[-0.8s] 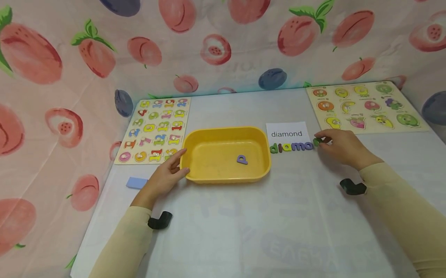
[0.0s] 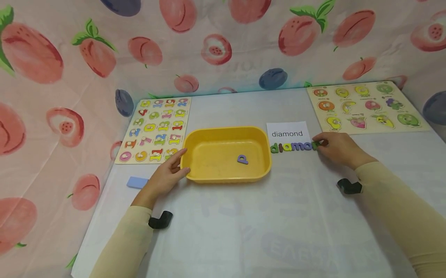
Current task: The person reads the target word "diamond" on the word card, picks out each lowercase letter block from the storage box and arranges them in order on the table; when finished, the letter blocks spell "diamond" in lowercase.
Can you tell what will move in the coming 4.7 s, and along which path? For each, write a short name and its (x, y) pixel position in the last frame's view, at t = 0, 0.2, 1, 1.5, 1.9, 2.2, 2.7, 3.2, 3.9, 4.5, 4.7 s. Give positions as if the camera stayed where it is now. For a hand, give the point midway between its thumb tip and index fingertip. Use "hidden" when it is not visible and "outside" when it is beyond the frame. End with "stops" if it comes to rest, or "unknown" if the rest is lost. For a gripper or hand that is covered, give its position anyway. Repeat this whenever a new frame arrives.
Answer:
right hand: (316, 145) (315, 146) (312, 147) (310, 144) (290, 144) (269, 149) (245, 157) (238, 159) stops

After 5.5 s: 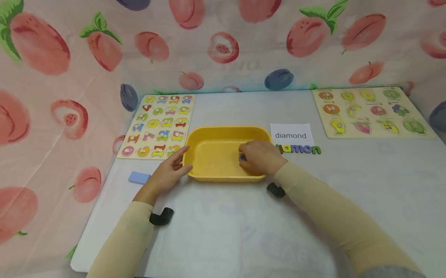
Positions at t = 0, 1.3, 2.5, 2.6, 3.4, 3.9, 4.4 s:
purple letter d block: (242, 158) (269, 139) (328, 145) (328, 146) (324, 148) stops
right hand: (242, 158) (268, 139) (326, 145) (326, 146) (323, 149) stops

